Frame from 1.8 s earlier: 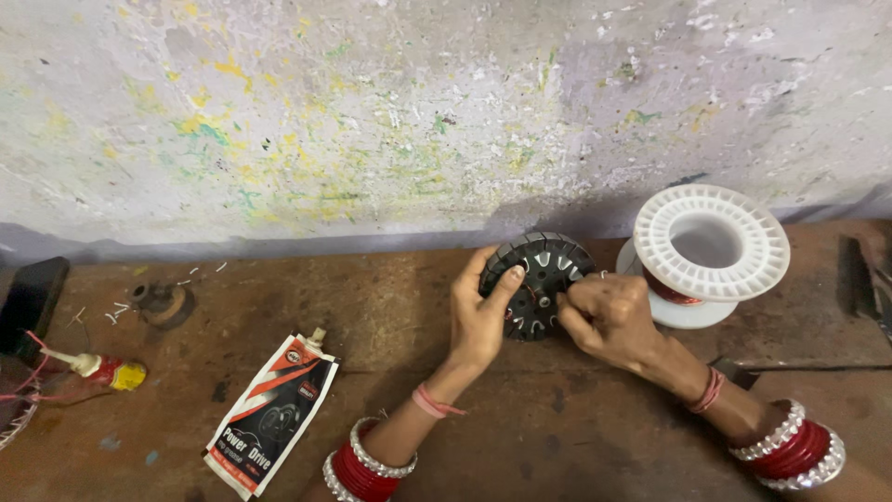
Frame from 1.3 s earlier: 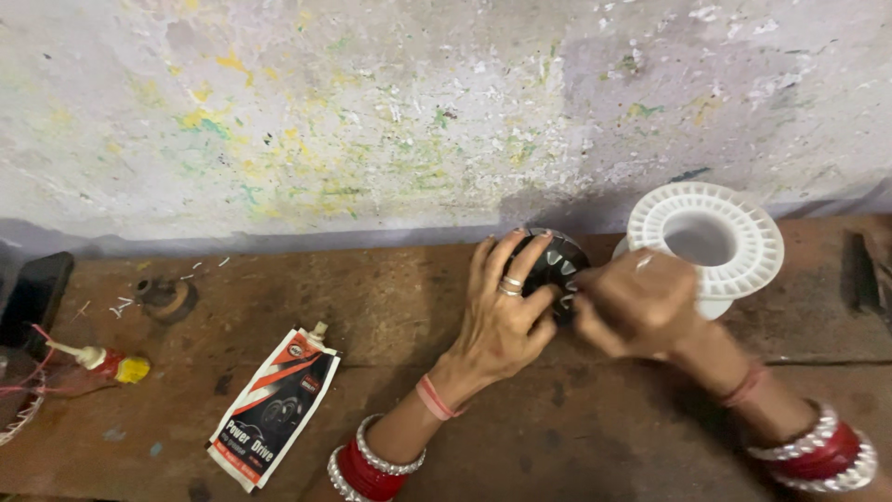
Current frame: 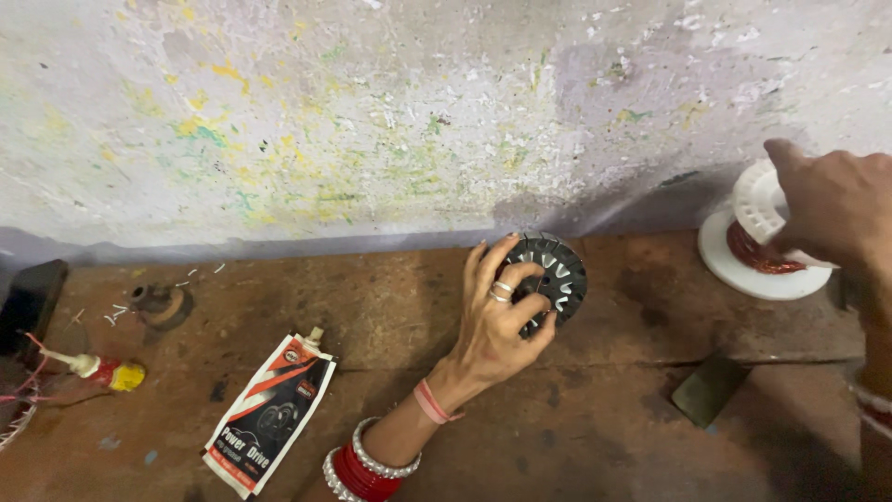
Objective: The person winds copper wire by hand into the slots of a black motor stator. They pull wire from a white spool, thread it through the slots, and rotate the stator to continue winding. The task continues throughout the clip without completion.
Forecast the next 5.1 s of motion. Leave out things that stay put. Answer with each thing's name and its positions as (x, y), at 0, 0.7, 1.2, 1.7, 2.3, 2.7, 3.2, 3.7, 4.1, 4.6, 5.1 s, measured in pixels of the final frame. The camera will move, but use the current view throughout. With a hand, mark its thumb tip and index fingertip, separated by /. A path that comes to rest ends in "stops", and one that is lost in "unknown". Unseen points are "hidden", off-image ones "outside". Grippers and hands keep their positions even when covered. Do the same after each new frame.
left hand: (551, 316)/(541, 310) (542, 290)/(534, 285) (532, 286)/(526, 278) (529, 282)/(519, 278) (528, 284)/(512, 292) (530, 252)/(520, 213) (533, 261)/(533, 241) (535, 268)/(533, 243) (534, 268)/(532, 245) (547, 269)/(530, 246) (545, 269)/(531, 245)
right hand: (765, 244)/(770, 150) (605, 243)/(597, 236) (528, 212)/(533, 209) (518, 225)/(526, 219) (539, 235)/(537, 233) (535, 238)/(533, 236) (532, 240)/(534, 240) (537, 243)/(540, 237) (535, 238)/(540, 238) (534, 247)/(540, 244) (548, 231)/(547, 225)

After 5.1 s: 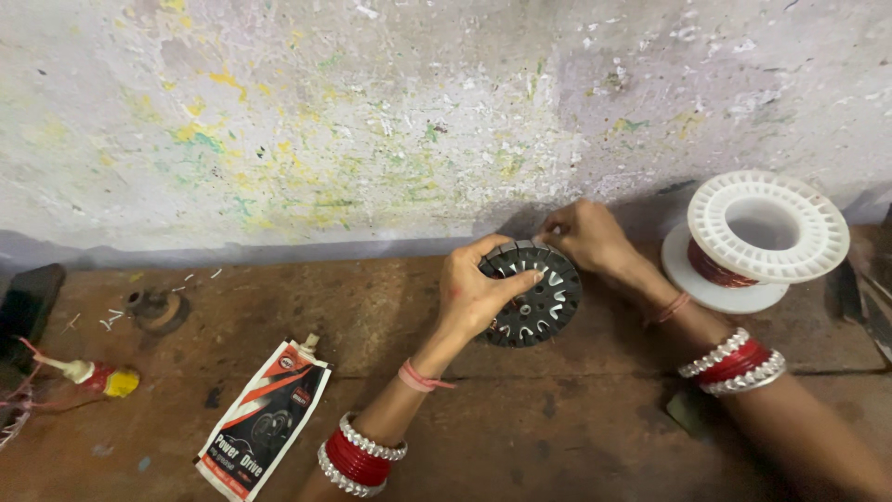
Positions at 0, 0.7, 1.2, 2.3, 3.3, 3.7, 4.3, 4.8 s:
left hand: (537, 276)/(524, 253) (534, 275)/(520, 255) (535, 276)/(516, 253) (528, 276)/(508, 232) (620, 383)/(625, 366) (617, 370)/(624, 349) (604, 355)/(614, 328) (587, 340)/(600, 311)
right hand: (541, 240)/(541, 233) (563, 243)/(566, 238) (567, 297)/(558, 287) (561, 318)/(545, 305) (559, 322)/(545, 314) stops

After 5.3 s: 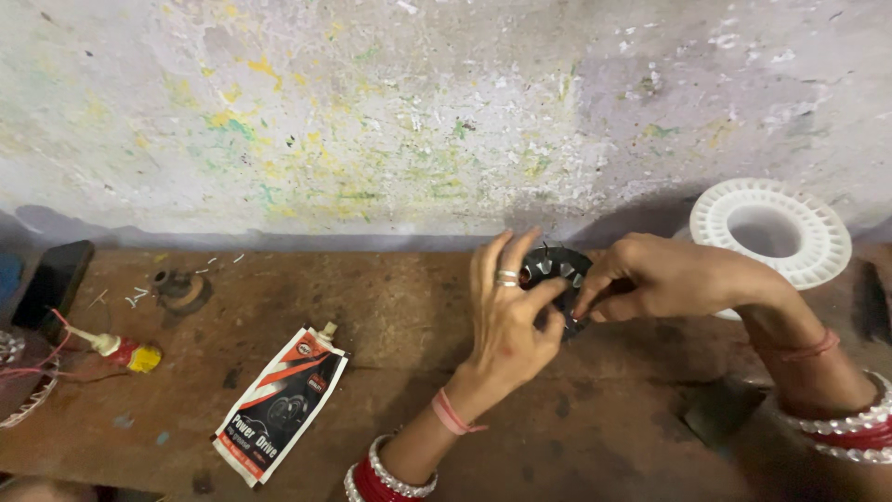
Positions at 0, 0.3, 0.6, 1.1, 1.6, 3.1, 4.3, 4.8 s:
left hand: (554, 309)/(559, 287) (573, 309)/(562, 289) (549, 282)/(537, 280) (544, 279)/(532, 280) (543, 279)/(529, 284) (552, 284)/(527, 224) (545, 277)/(533, 246) (549, 275)/(533, 243)
right hand: (596, 323)/(570, 309) (597, 310)/(569, 300) (563, 234)/(563, 228) (541, 230)/(544, 223) (536, 233)/(541, 231) (547, 259)/(542, 265) (561, 259)/(553, 257) (569, 236)/(570, 236)

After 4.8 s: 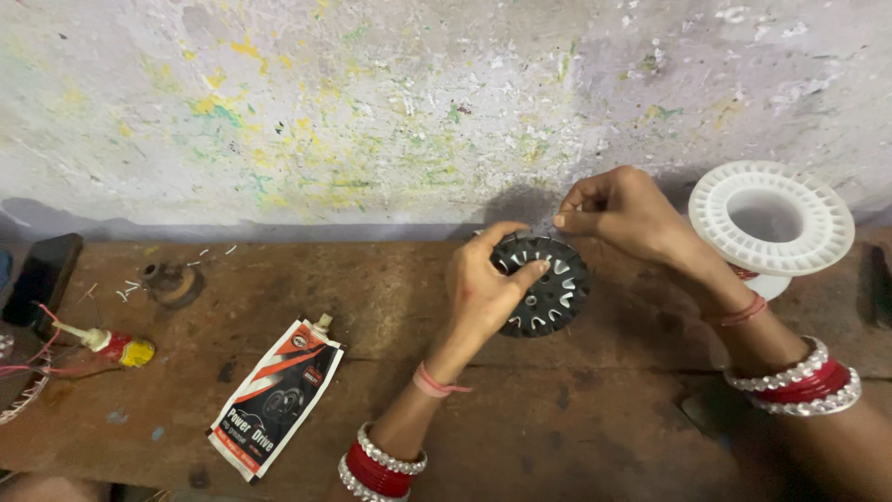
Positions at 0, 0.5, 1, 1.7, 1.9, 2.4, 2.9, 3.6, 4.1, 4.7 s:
white spool of copper wire: (761, 230) (761, 230) (761, 230) (761, 230) (761, 230) (761, 230) (761, 230) (716, 264) (751, 262) (806, 244)
left hand: (542, 264)/(526, 231) (552, 267)/(536, 234) (557, 267)/(540, 232) (544, 267)/(533, 231) (543, 267)/(532, 232) (541, 264)/(538, 233) (532, 278)/(555, 258) (564, 290)/(559, 276) (562, 290)/(559, 276) (555, 277)/(551, 265)
right hand: (563, 223)/(564, 223) (585, 232)/(577, 223) (581, 252)/(579, 241) (581, 288)/(567, 283) (579, 289)/(561, 284) (575, 298)/(564, 290) (574, 302)/(556, 288) (658, 220)/(710, 156) (692, 209)/(746, 117) (602, 266)/(586, 246)

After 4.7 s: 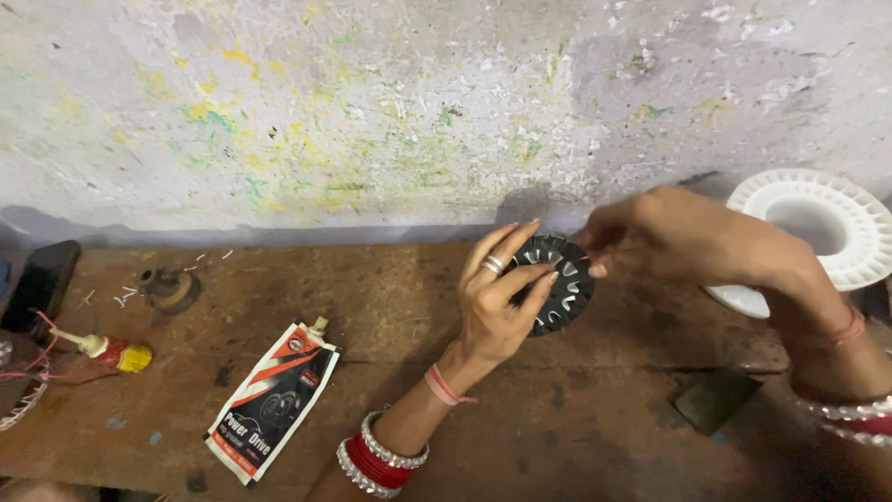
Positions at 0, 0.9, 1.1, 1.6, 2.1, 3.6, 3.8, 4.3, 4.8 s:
left hand: (549, 276)/(545, 264) (544, 272)/(528, 272) (539, 263)/(510, 248) (540, 268)/(516, 225) (538, 260)/(523, 234) (536, 257)/(523, 239) (535, 255)/(523, 240) (533, 265)/(536, 242) (561, 284)/(548, 272)
right hand: (595, 264)/(580, 244) (543, 225)/(546, 226) (542, 233)/(543, 234) (549, 248)/(548, 249) (540, 242)/(549, 252) (585, 297)/(562, 291) (590, 297)/(562, 295) (579, 306)/(562, 299) (605, 264)/(600, 260)

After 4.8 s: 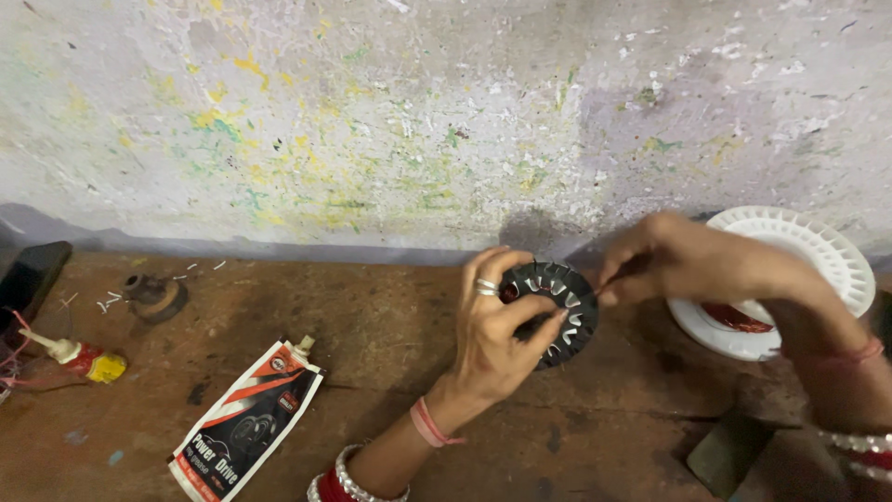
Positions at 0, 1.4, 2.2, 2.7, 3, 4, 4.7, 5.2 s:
left hand: (563, 317)/(551, 305) (538, 302)/(527, 306) (537, 295)/(498, 242) (537, 289)/(506, 247) (534, 293)/(514, 255) (537, 291)/(528, 263) (538, 296)/(531, 275) (538, 295)/(532, 280)
right hand: (610, 300)/(604, 295) (537, 226)/(541, 224) (548, 277)/(548, 277) (541, 283)/(553, 290) (545, 290)/(552, 290) (575, 249)/(580, 246) (585, 290)/(588, 272) (573, 328)/(573, 322)

